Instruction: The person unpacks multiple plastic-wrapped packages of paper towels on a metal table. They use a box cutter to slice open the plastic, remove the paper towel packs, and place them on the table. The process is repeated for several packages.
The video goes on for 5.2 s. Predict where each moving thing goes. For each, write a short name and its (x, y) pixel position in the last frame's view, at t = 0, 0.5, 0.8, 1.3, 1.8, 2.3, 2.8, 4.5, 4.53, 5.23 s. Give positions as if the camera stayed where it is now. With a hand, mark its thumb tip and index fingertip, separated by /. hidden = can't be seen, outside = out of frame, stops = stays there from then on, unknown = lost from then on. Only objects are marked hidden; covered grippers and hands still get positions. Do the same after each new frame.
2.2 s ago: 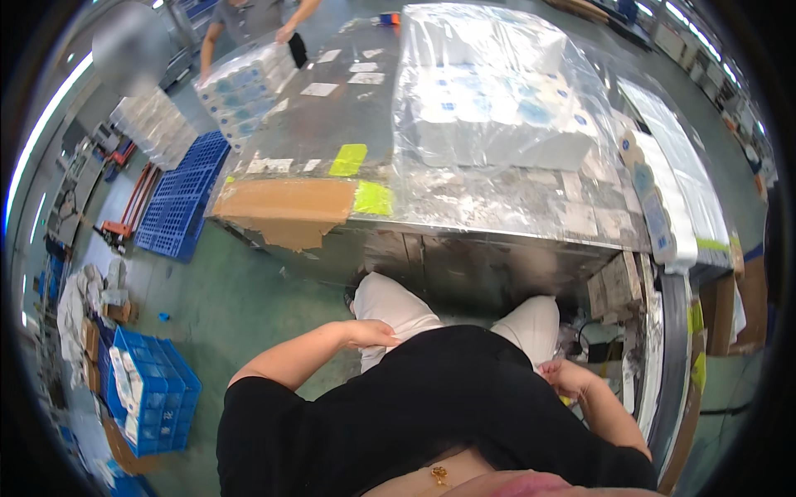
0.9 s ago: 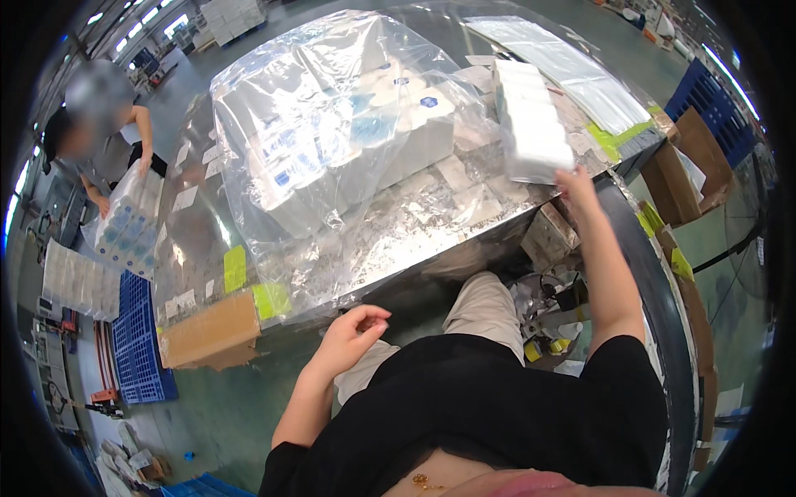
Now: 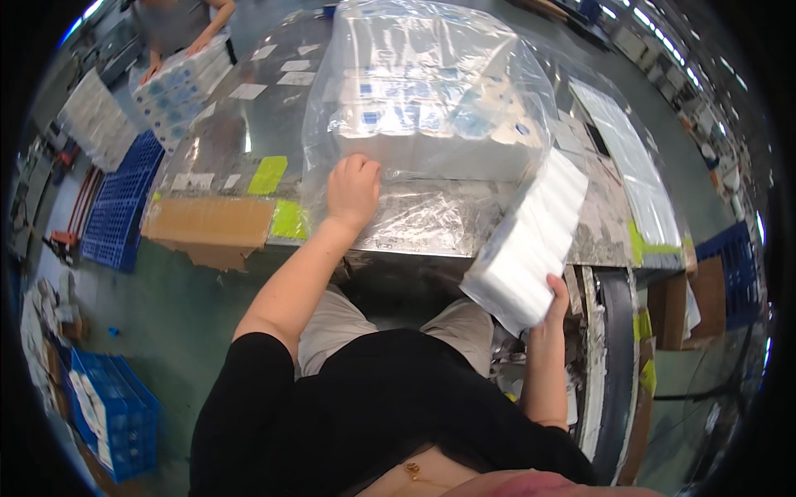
large clear plastic bag filled with paper roll packs: (429, 99) (429, 92) (459, 70) (424, 55) (428, 68) (433, 82) (435, 84) (434, 92) (434, 92) (435, 98)
wrapped pack of white paper rolls: (529, 242) (573, 233) (438, 221) (437, 112) (435, 116) (435, 124) (439, 132) stops
left hand: (373, 176)/(377, 161) (392, 52)/(401, 61) (348, 47)/(368, 49) (404, 81)/(415, 81) (417, 170)/(431, 162) (371, 176)/(378, 169) (374, 177)/(378, 167) (373, 180)/(372, 178) stops
right hand: (550, 279)/(536, 259) (585, 329)/(552, 289) (528, 289)/(486, 252) (457, 132)/(442, 123) (411, 92)/(426, 62) (484, 117)/(494, 98) (523, 214)/(533, 199) (526, 213)/(532, 202) (526, 213)/(532, 202) (524, 218)/(528, 207)

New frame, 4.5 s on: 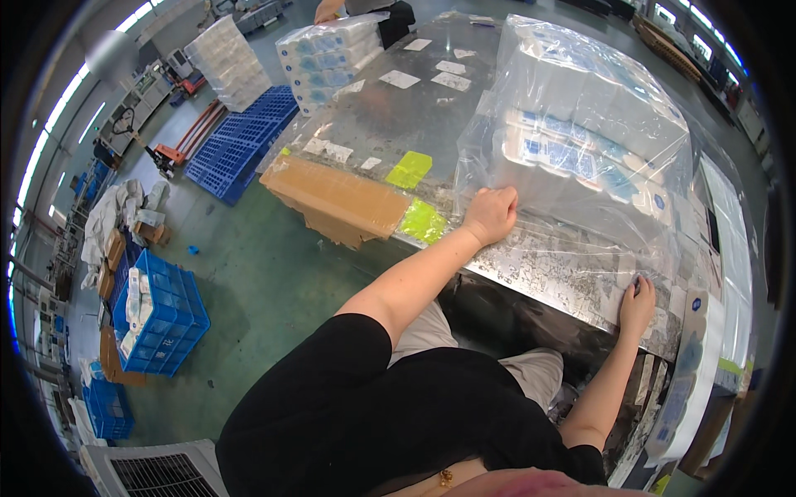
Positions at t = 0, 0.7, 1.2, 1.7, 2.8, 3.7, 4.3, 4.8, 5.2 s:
large clear plastic bag filled with paper roll packs: (585, 137) (584, 143) (582, 148) (579, 146) (581, 153) stops
wrapped pack of white paper rolls: (687, 373) (687, 373) (687, 373) (697, 287) (626, 323) (615, 264) (609, 265) (612, 260) (612, 258)
slim box cutter: hidden hidden hidden hidden hidden hidden (709, 261) (704, 271) (687, 290)
left hand: (510, 208)/(510, 206) (509, 208)/(510, 207) (503, 206)/(501, 205) (501, 204)/(500, 204) (586, 300)/(593, 287) (588, 285)/(600, 245) (575, 275)/(590, 240) (580, 274)/(591, 242) (588, 267)/(595, 237)
right hand: (634, 287)/(642, 278) (631, 292)/(637, 282) (693, 379)/(699, 382) (679, 337)/(679, 341) (608, 350)/(611, 342) (687, 289)/(691, 285) (702, 265)/(717, 267) (704, 279)/(707, 281) (692, 302)/(691, 303)

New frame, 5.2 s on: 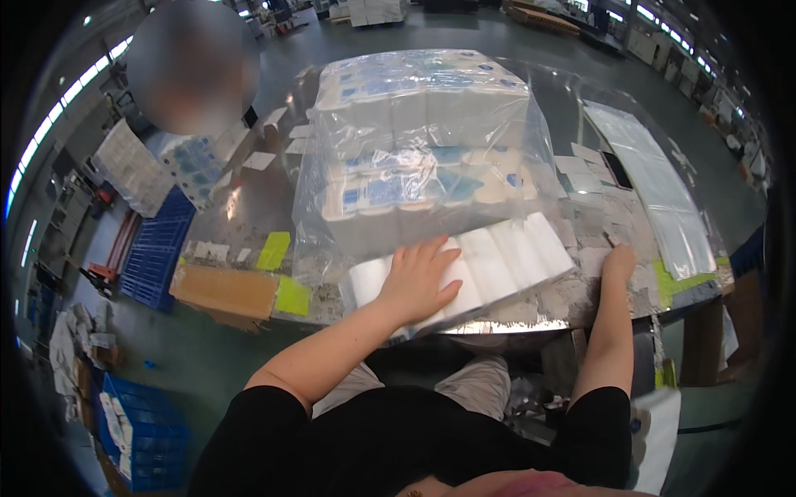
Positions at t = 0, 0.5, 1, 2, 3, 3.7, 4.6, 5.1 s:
wrapped pack of white paper rolls: (463, 271) (454, 296) (440, 311) (435, 313) (433, 313) (431, 314) (447, 303) (438, 304)
slim box cutter: (609, 241) (585, 293) (463, 333) (443, 332) (446, 334) (440, 333) (459, 332) (450, 349)
left hand: (454, 284)/(452, 252) (429, 307)/(421, 263) (403, 331)/(395, 293) (397, 333)/(397, 308) (395, 333)/(397, 314) (395, 333)/(398, 317) (404, 305)/(399, 301) (403, 315)/(393, 310)
right hand: (619, 250)/(619, 251) (587, 306)/(582, 291) (478, 353)/(472, 331) (460, 350)/(451, 328) (460, 356)/(455, 335) (458, 350)/(450, 335) (469, 347)/(464, 330) (458, 361)/(452, 339)

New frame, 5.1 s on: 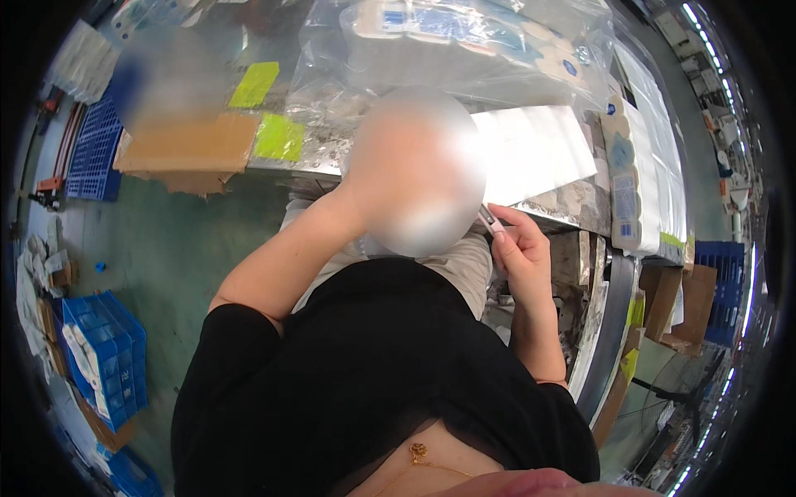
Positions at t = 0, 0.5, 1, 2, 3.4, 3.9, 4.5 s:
large clear plastic bag filled with paper roll packs: (460, 43) (460, 43) (460, 43) outside (497, 5) (477, 15) (492, 20)
wrapped pack of white paper rolls: (495, 162) (499, 170) (480, 166) (513, 221) (524, 6) stops
wrapped pack of white paper rolls: (629, 176) (629, 176) (629, 176) (629, 176) (629, 176) (608, 167) (558, 203)
slim box cutter: (489, 219) (643, 185) hidden hidden hidden hidden hidden
left hand: (456, 167)/(441, 158) (407, 134)/(403, 127) (396, 130)/(398, 134) outside (420, 75)/(435, 62) (417, 69)/(428, 60) (438, 74)/(452, 64)
right hand: (496, 234)/(490, 207) (645, 211)/(647, 186) (576, 214)/(562, 210) (560, 264)/(514, 236) (615, 157)/(615, 154) (608, 189)/(608, 198) (562, 236)/(555, 219)

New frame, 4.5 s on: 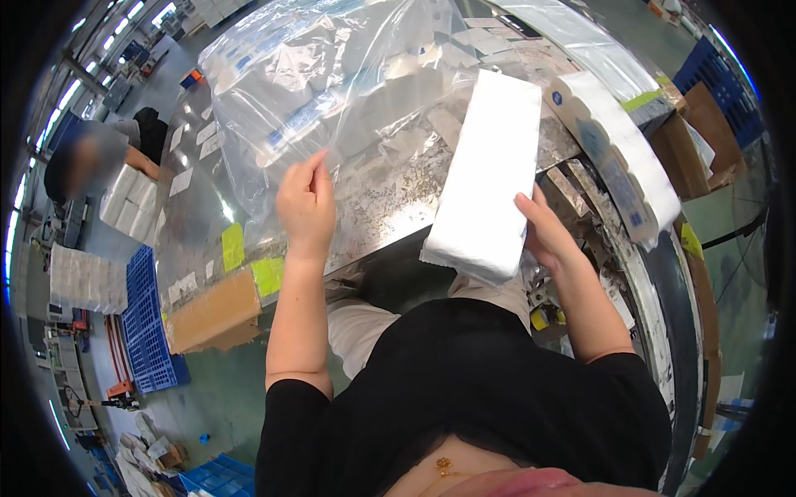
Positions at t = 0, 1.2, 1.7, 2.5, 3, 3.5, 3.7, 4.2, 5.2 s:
large clear plastic bag filled with paper roll packs: (326, 93) (320, 61) (321, 60) (337, 56) (328, 62) (311, 64) (299, 95) (280, 237) (180, 168)
wrapped pack of white paper rolls: (354, 124) (354, 124) (354, 124) (354, 124) (354, 124) (354, 124) (283, 177) hidden hidden
wrapped pack of white paper rolls: (488, 176) (366, 115) (307, 63) (301, 52) (261, 70) (261, 70) (221, 133) (194, 315) hidden
left hand: (321, 168)/(324, 153) (270, 137)/(267, 129) (315, 161)/(315, 140) (273, 168)/(285, 177) (258, 174)/(264, 188) (267, 179)/(265, 190) (235, 238)/(231, 255) (288, 375)/(287, 388) (300, 228)/(283, 204)
right hand: (519, 195)/(515, 182) (439, 91)/(397, 95) (355, 100)/(363, 124) (345, 98)/(357, 75) (442, 53)/(453, 46) (427, 80)/(420, 81) (420, 136)/(420, 142) (410, 254)/(402, 252) (270, 193)/(268, 194)

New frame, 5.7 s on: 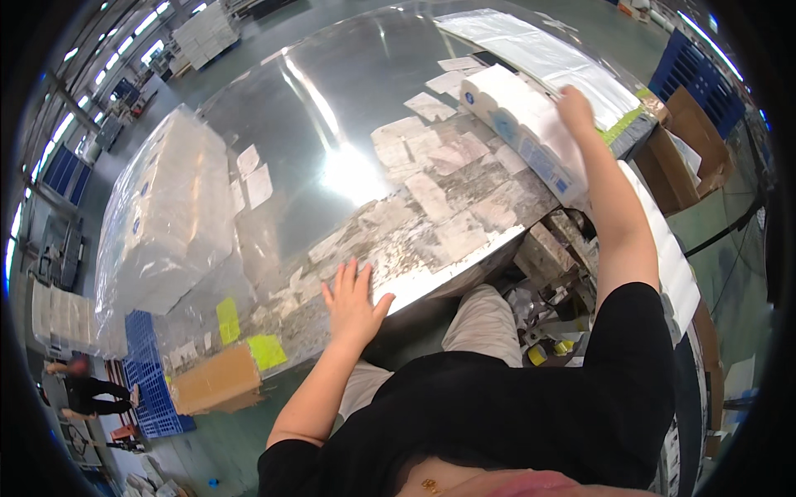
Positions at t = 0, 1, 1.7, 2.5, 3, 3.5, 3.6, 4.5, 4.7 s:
empty clear plastic bag: (547, 62) (550, 63) (543, 60) (544, 61) (539, 57) (483, 107) (437, 161) (340, 258) (353, 245)
left hand: (388, 297)/(367, 267) (376, 308)/(362, 276) (376, 308)/(363, 276) (375, 308)/(363, 277) (379, 302)/(366, 273) (383, 291)/(362, 263) (387, 287)/(358, 260) (257, 333)/(238, 320) (261, 325)/(224, 308)
right hand: (564, 101)/(562, 94) (595, 117)/(595, 116) (596, 120)/(595, 120) (593, 114)/(592, 115) (573, 65)/(580, 71) (370, 46)/(372, 60) (284, 140)/(295, 151) (463, 132)/(460, 123) (442, 119)/(433, 109)

